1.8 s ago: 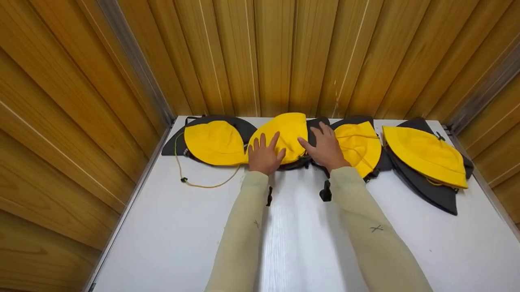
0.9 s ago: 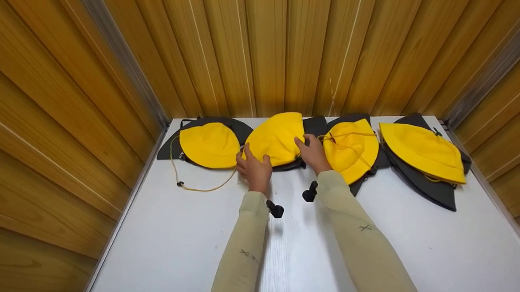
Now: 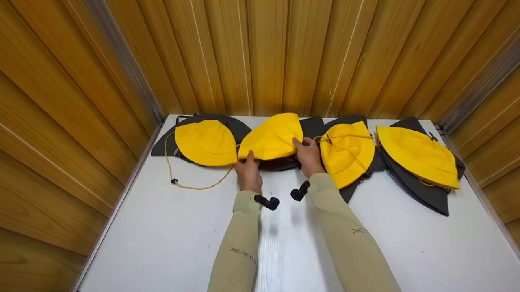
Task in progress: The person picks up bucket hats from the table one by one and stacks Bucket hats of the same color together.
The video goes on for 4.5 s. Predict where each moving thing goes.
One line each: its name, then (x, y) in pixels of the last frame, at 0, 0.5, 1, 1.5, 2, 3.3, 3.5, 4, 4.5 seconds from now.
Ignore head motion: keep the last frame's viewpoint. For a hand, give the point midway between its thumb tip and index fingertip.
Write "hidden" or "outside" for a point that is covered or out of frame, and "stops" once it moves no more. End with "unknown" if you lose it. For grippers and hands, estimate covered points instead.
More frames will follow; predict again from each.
yellow bucket hat: (271, 137) (269, 140) (270, 144) (272, 147) (283, 160) (286, 165) (286, 165) (284, 168) (287, 177)
left hand: (249, 155) (250, 155) (249, 150) (247, 142) (250, 147) (251, 161) (250, 165) (246, 159) (250, 158)
right hand: (305, 141) (297, 146) (299, 151) (309, 156) (327, 151) (338, 162) (338, 163) (338, 163) (319, 169)

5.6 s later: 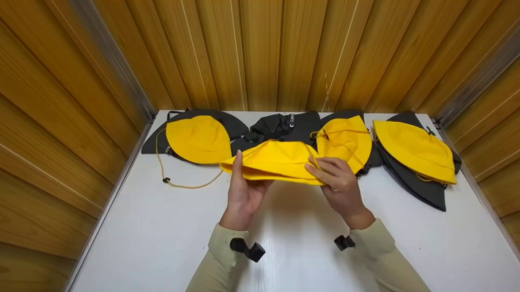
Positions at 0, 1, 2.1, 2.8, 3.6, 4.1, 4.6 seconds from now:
yellow bucket hat: (276, 161) (278, 160) (266, 177) (256, 201) (255, 202) (251, 206) (250, 205)
left hand: (253, 152) (249, 160) (222, 167) (217, 194) (217, 201) (212, 203) (211, 201)
right hand: (313, 172) (330, 164) (314, 179) (302, 200) (301, 207) (298, 211) (295, 210)

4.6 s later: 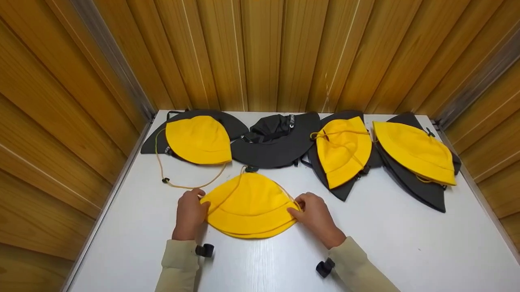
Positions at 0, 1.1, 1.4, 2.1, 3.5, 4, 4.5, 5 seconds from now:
yellow bucket hat: (344, 149) (344, 149) (344, 149) (346, 143) (333, 143) (307, 161) (301, 164) (281, 174)
left hand: (211, 201) (243, 190) (267, 198) unknown
right hand: (295, 211) (315, 176) (328, 165) (339, 161) (367, 148) (353, 163) (348, 165) (332, 177)

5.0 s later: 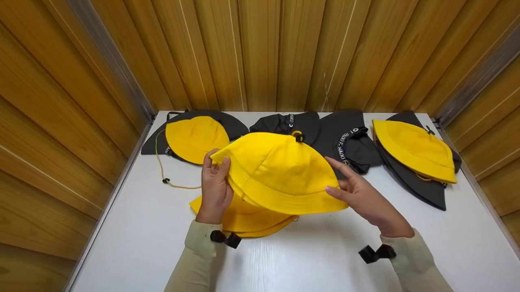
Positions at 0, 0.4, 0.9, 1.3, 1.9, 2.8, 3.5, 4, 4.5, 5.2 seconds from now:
yellow bucket hat: (279, 173) (268, 172) (257, 175) (249, 184) (244, 196) (246, 198) stops
left hand: (229, 155) (218, 160) (208, 169) (204, 179) (204, 191) (206, 197) (268, 201) unknown
right hand: (331, 176) (321, 192) (310, 190) (304, 194) (297, 204) (296, 205) (304, 197) (332, 175) (386, 157) (413, 161)

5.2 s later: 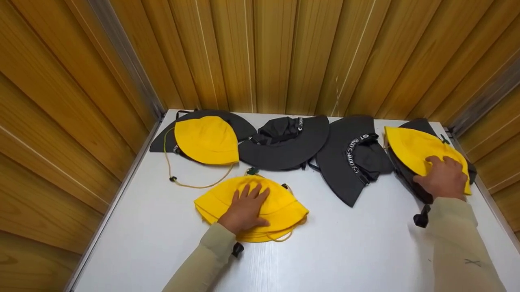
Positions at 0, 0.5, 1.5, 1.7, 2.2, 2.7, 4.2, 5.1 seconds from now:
yellow bucket hat: (427, 156) (425, 156) (428, 152) (423, 146) (410, 132) (400, 133) (340, 167) (288, 184)
right hand: (425, 171) (426, 173) (429, 169) (431, 162) (437, 146) (424, 157) (369, 189) (337, 190)

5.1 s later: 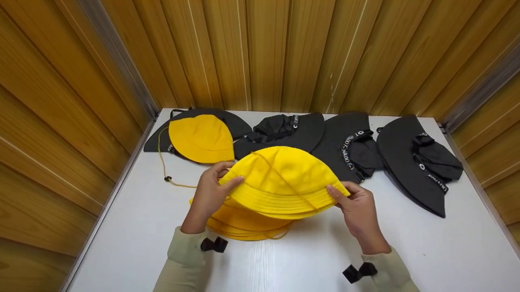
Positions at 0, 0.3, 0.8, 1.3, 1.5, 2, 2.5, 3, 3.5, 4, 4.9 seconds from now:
yellow bucket hat: (283, 182) (263, 186) (254, 197) (249, 200) stops
yellow bucket hat: (201, 139) (201, 139) (201, 139) (201, 139) (201, 139) (201, 139) (201, 138) (200, 134) (201, 132) (207, 127) (219, 116)
left hand: (245, 174) (227, 176) (220, 191) (225, 183) (230, 171) (204, 156) (192, 158) (198, 146) (205, 138) unknown
right hand: (332, 187) (312, 189) (299, 198) (269, 207) (266, 213) stops

